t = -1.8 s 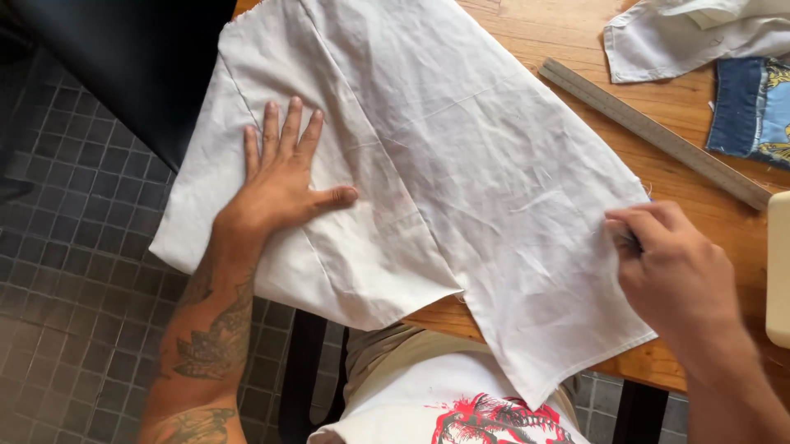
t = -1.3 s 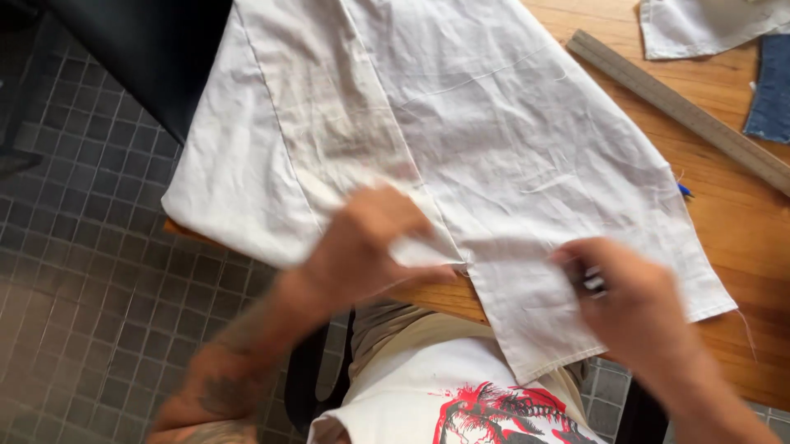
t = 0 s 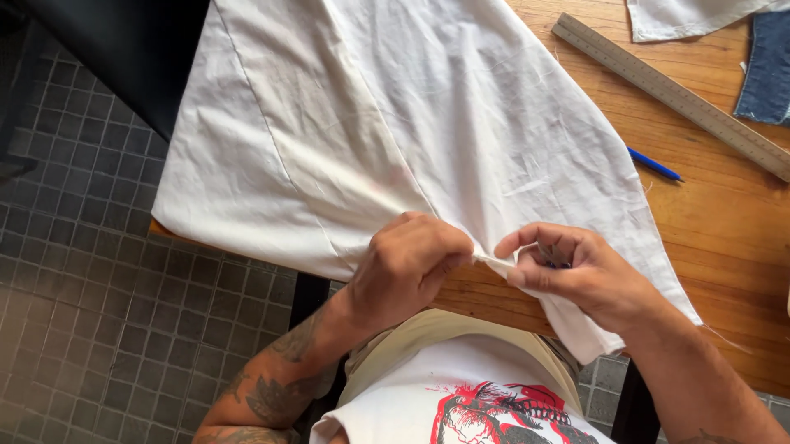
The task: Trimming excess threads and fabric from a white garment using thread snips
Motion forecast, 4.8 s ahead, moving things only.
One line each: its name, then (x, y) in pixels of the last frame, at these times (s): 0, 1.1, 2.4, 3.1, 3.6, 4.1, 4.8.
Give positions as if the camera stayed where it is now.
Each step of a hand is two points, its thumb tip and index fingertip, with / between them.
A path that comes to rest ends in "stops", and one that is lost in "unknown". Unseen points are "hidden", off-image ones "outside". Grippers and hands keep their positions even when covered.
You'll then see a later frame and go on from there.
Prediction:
white garment: (401, 154) (397, 151) (414, 202) (430, 194) (436, 197) outside (428, 92)
dark blue thread snips: (552, 257) (635, 277) (581, 137) (518, 27) outside (774, 57) (551, 268)
left hand: (466, 251)/(472, 255) (481, 262)/(481, 254) (347, 22)/(324, 12) (343, 72)/(345, 56) (363, 73)/(329, 56) outside (503, 241)/(484, 225)
right hand: (511, 274)/(502, 262) (583, 252)/(578, 244) (560, 148)/(566, 137) (464, 17)/(462, 19) outside outside/(753, 38) (514, 247)/(515, 238)

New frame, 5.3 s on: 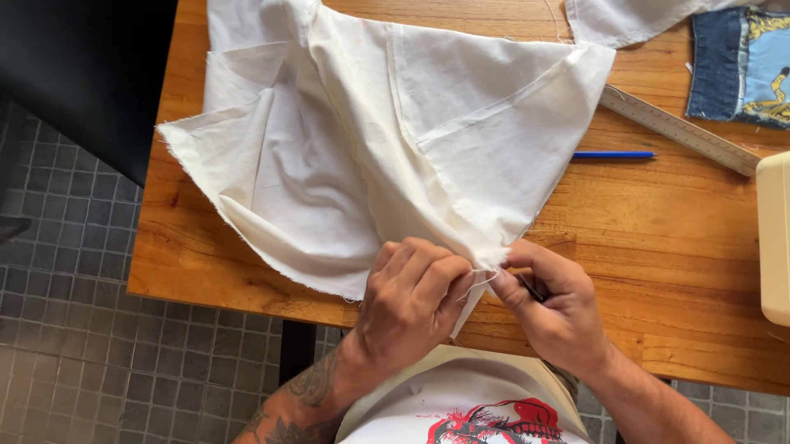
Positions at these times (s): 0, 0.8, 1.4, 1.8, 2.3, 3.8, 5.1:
white garment: (383, 142) (396, 152) (410, 164) (411, 161) (408, 164) (409, 168) (411, 170)
dark blue thread snips: (531, 289) (549, 273) (591, 278) (519, 324) (520, 311) (507, 304) (552, 257)
left hand: (473, 273)/(464, 272) (493, 270)/(480, 270) (476, 252)/(470, 258) (484, 262)/(478, 263) (483, 263)/(479, 264) (481, 266)/(479, 266) (493, 266)/(486, 276)
right hand: (497, 279)/(495, 276) (512, 268)/(511, 284) (562, 286)/(557, 244) (515, 298)/(486, 315) (520, 280)/(490, 311) (502, 279)/(489, 316) (512, 266)/(514, 270)

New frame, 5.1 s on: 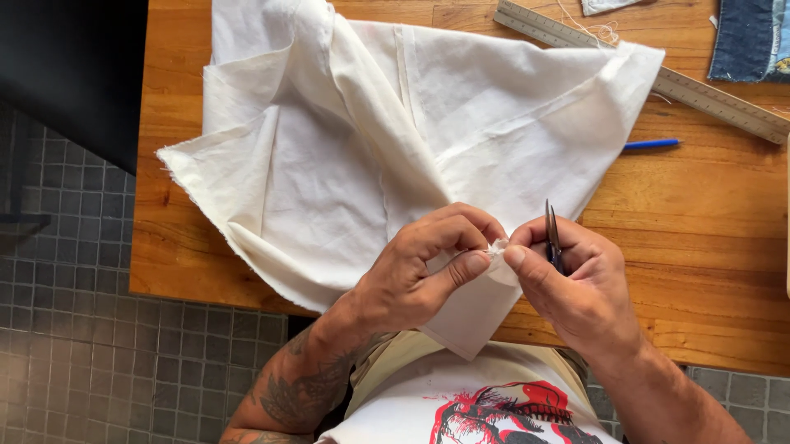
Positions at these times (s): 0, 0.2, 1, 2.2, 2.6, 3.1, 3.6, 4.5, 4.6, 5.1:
dark blue thread snips: (553, 241) (549, 242) (523, 304) (553, 291) (538, 284) (517, 271) (511, 271) (503, 269) (502, 269) (574, 242)
right hand: (510, 252)/(513, 255) (509, 252)/(511, 257) (524, 275)/(498, 329) (534, 306)/(552, 266) (540, 306)/(538, 265) (523, 289)/(532, 269) (521, 285)/(532, 269) (518, 277)/(531, 273) (516, 278)/(531, 277) (510, 273)/(524, 238)

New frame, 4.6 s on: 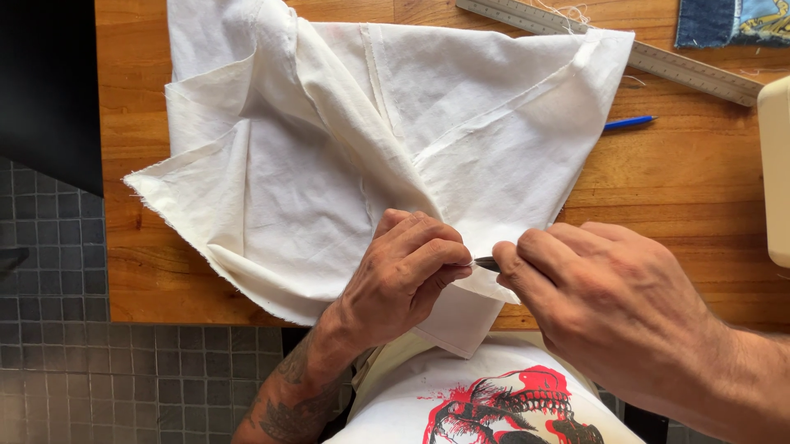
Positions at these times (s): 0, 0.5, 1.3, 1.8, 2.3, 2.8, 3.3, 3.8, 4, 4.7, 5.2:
dark blue thread snips: (489, 263) (559, 229) (556, 219) (550, 223) (524, 256) (501, 285) (501, 281) (502, 276) (502, 271) (546, 228) (544, 214)
left hand: (466, 259)/(464, 266) (467, 261)/(461, 257) (467, 252)/(458, 253) (479, 252)/(469, 263) (458, 249)/(457, 257) (458, 244)/(459, 255) (458, 240)/(454, 255) (462, 237)/(458, 252) (469, 237)/(461, 254) (465, 241)/(461, 252) (460, 271)/(462, 278)
right hand: (504, 271)/(519, 268) (498, 267)/(508, 229) (507, 242)/(508, 240) (503, 240)/(509, 252) (552, 292)/(525, 303) (503, 272)/(508, 329) (504, 268)/(503, 321) (505, 264)/(506, 317) (506, 260)/(509, 314) (503, 233)/(508, 246) (505, 228)/(509, 242)

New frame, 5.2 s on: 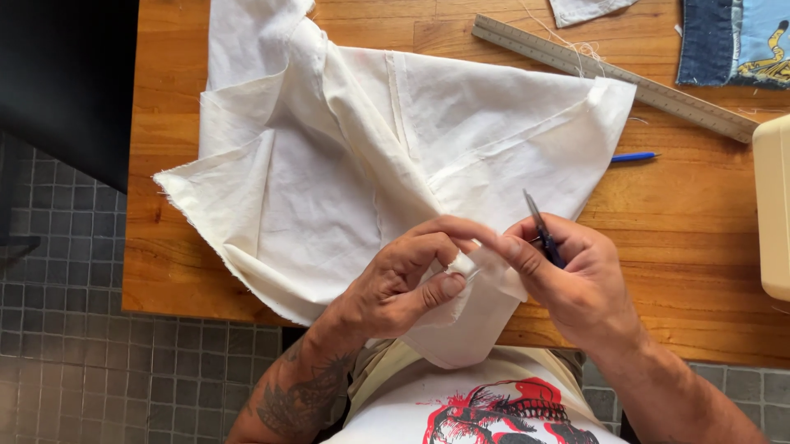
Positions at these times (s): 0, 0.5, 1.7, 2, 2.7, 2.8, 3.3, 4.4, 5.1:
dark blue thread snips: (543, 232) (500, 297) (494, 301) (492, 299) (495, 306) (494, 304) (492, 302) (486, 300) (482, 298)
left hand: (460, 278)/(462, 286) (444, 255)/(481, 238) (451, 287)/(442, 298) (453, 287)/(442, 297) (451, 292)/(446, 299) (451, 294)/(447, 300) (450, 296)/(444, 306) (448, 305)/(447, 315) (432, 314)/(453, 323)
right hand: (506, 243)/(509, 256) (504, 282)/(504, 329) (496, 292)/(519, 338) (496, 288)/(518, 338) (495, 295)/(519, 347) (494, 294)/(519, 345) (492, 290)/(515, 343) (491, 293)/(521, 350) (486, 295)/(513, 348)

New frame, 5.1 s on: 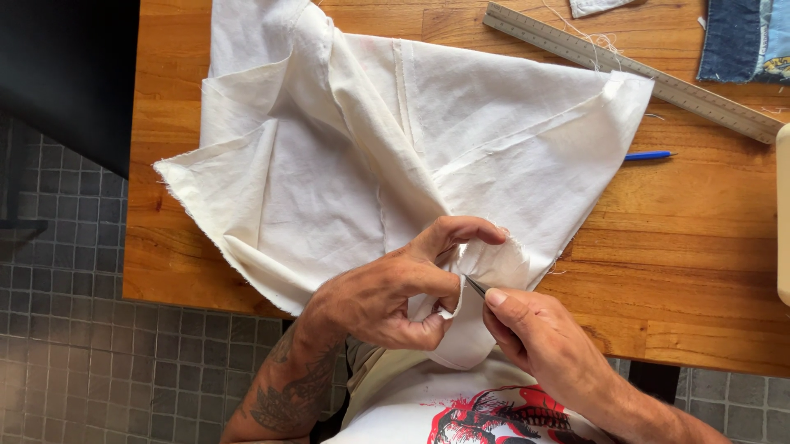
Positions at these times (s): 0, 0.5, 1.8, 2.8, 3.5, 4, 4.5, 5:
dark blue thread snips: (486, 296) (519, 289) (511, 301) (492, 312) (489, 283) (479, 278) stops
left hand: (435, 311)/(457, 321) (449, 323)/(459, 337) (489, 232)/(483, 234) (467, 277)/(486, 234) (459, 289)/(485, 242) (456, 292)/(484, 247) (455, 294)/(483, 248) (447, 300)/(487, 241)
right hand: (491, 293)/(517, 347) (495, 293)/(493, 319) (470, 302)/(471, 313) (459, 305)/(472, 324) (492, 280)/(499, 331) (487, 278)/(510, 329) (484, 280)/(508, 331) (490, 286)/(516, 332)

